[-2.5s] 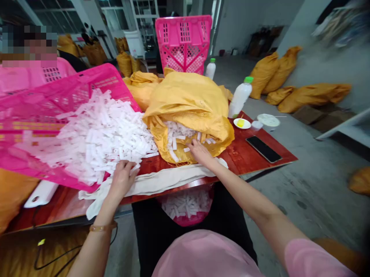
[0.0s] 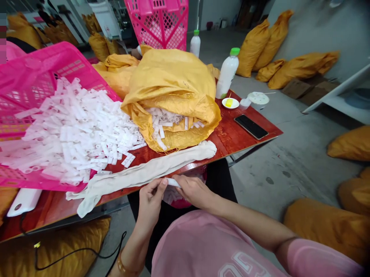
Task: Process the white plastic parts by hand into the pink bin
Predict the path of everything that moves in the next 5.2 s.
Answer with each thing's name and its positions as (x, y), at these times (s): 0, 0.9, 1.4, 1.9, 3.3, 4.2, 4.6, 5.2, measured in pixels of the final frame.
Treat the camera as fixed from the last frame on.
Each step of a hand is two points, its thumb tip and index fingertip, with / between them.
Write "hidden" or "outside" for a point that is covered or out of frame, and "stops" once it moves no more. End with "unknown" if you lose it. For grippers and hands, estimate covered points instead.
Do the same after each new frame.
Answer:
flat white plastic part: (168, 182) (174, 193) (171, 189) hidden hidden hidden hidden hidden
white plastic sleeve: (175, 183) (185, 205) (179, 193) hidden hidden hidden hidden hidden
flat white plastic part: (127, 158) (127, 158) (127, 158) (132, 161) (163, 179) (168, 179) (172, 189) hidden
white plastic sleeve: hidden hidden hidden hidden (177, 178) (177, 180) (183, 199) (180, 183)
left hand: (167, 179)/(169, 188) (175, 195)/(177, 199) (174, 198)/(177, 195) (136, 157)/(134, 160) (169, 177)/(168, 174) (166, 181)/(168, 188) (174, 192)/(173, 196) (138, 162)/(139, 161)
right hand: (176, 186)/(171, 180) (177, 196)/(175, 198) (176, 199)/(175, 198) (181, 159)/(181, 162) (175, 184)/(168, 179) (174, 184)/(167, 179) (174, 190)/(178, 194) (184, 190)/(181, 183)

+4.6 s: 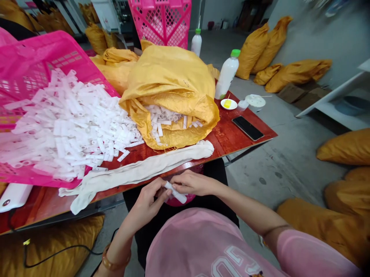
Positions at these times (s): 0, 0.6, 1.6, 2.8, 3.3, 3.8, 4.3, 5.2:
white plastic sleeve: (180, 197) (177, 182) hidden hidden hidden hidden hidden hidden
flat white plastic part: (123, 155) (118, 156) (141, 167) (164, 181) (170, 183) hidden hidden hidden
white plastic sleeve: hidden hidden (173, 170) (174, 183) (180, 191) (177, 185) hidden hidden
flat white plastic part: hidden hidden hidden hidden hidden hidden (99, 169) (131, 172)
left hand: (171, 190)/(170, 194) (135, 160)/(136, 159) (151, 168)/(147, 164) (164, 182)/(166, 191) (170, 187)/(171, 188) (176, 199)/(177, 187) (101, 169)/(103, 171) (135, 174)/(131, 172)
right hand: (171, 188)/(175, 193) (181, 188)/(177, 181) (165, 177)/(167, 176) (168, 193)/(167, 194) (173, 185)/(177, 191) (174, 191)/(172, 190) (169, 155)/(171, 160) unknown

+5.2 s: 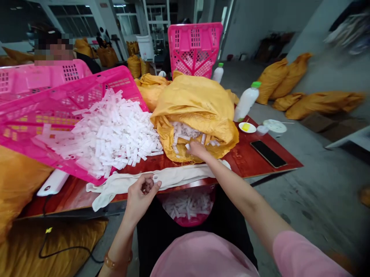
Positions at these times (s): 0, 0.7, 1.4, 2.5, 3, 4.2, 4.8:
flat white plastic part: (155, 178) (181, 183) (181, 188) (187, 194) hidden hidden hidden
white plastic sleeve: hidden (197, 184) (190, 194) (194, 198) (189, 198) hidden hidden
flat white plastic part: hidden hidden hidden hidden hidden (137, 153) (149, 174)
left hand: (159, 181)/(155, 179) (184, 184)/(182, 178) (185, 186)/(184, 180) (188, 195)/(185, 209) (188, 214)/(189, 211) (141, 153)/(139, 153) (153, 175)/(150, 174)

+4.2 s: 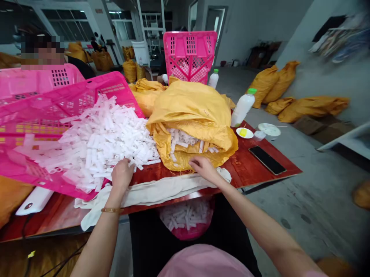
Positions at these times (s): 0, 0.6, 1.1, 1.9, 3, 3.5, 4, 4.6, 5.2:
flat white plastic part: (131, 164) (144, 190) (168, 195) (185, 205) hidden hidden hidden hidden hidden
white plastic sleeve: hidden hidden (201, 179) (194, 209) hidden hidden hidden hidden hidden
flat white plastic part: hidden hidden hidden hidden (139, 161) (135, 168) (172, 190) (180, 197) (187, 207)
white plastic sleeve: hidden hidden hidden hidden hidden hidden (196, 193) (192, 202) (195, 212)
left hand: (135, 164)/(133, 163) (148, 191)/(144, 189) (170, 196)/(168, 186) (183, 205)/(182, 206) (138, 164)/(143, 161) (141, 168)/(138, 167) (176, 189)/(174, 184) (181, 201)/(181, 193) (186, 209)/(185, 219)
right hand: (188, 164)/(187, 167) (177, 157)/(177, 153) (198, 183)/(196, 182) (191, 217)/(186, 219) (200, 196)/(193, 191) (183, 149)/(182, 150) (191, 197)/(191, 197) (188, 212)/(187, 210) (192, 221)/(188, 221)

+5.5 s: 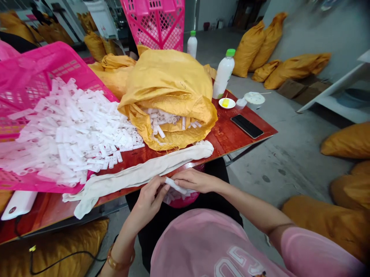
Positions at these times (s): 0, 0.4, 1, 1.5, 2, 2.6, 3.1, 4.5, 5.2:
flat white plastic part: hidden hidden hidden (122, 158) (147, 168) (156, 176) (165, 178) hidden hidden
white plastic sleeve: hidden hidden hidden hidden (176, 166) (169, 177) (173, 180) (173, 185) hidden
left hand: (168, 186)/(171, 186) (170, 190)/(173, 190) (133, 160)/(133, 162) (127, 159)/(125, 159) (151, 167)/(146, 165) (159, 175)/(157, 167) (161, 176)/(162, 182) (170, 192)/(173, 188) (138, 157)/(135, 159)
right hand: (175, 184)/(175, 190) (174, 182)/(174, 190) (181, 191)/(177, 180) (160, 131)/(159, 129) (168, 172)/(172, 173) (165, 184)/(166, 182) (166, 188)/(168, 188) (172, 188)/(171, 191) (162, 130)/(156, 129)

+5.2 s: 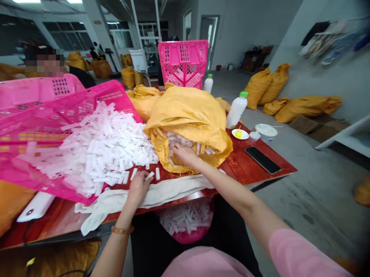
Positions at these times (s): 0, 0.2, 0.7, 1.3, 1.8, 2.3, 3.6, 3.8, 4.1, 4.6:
flat white plastic part: (150, 176) (147, 182) (166, 186) (175, 198) (180, 200) (183, 206) hidden hidden hidden hidden
white plastic sleeve: hidden hidden (193, 179) (191, 197) (189, 203) (188, 207) hidden hidden hidden hidden
flat white plastic part: (158, 174) (158, 174) (158, 174) (158, 174) (158, 174) (158, 174) (147, 187) (149, 189) (155, 189) (172, 197)
white plastic sleeve: hidden hidden hidden hidden hidden hidden hidden hidden (199, 163) (196, 196)
left hand: (154, 177)/(150, 178) (150, 183)/(147, 181) (170, 186)/(168, 182) (179, 197)/(178, 193) (175, 198)/(175, 208) (181, 205)/(182, 224) (152, 188)/(148, 185) (153, 191)/(149, 191) (156, 189)/(158, 189) (178, 194)/(177, 193)
right hand: (179, 152)/(173, 152) (175, 152)/(173, 151) (194, 185)/(188, 181) (188, 202)/(184, 198) (184, 210)/(180, 204) (187, 213)/(183, 208) (176, 171)/(176, 171) (182, 166)/(179, 164) (202, 165)/(198, 158) (194, 202)/(186, 196)

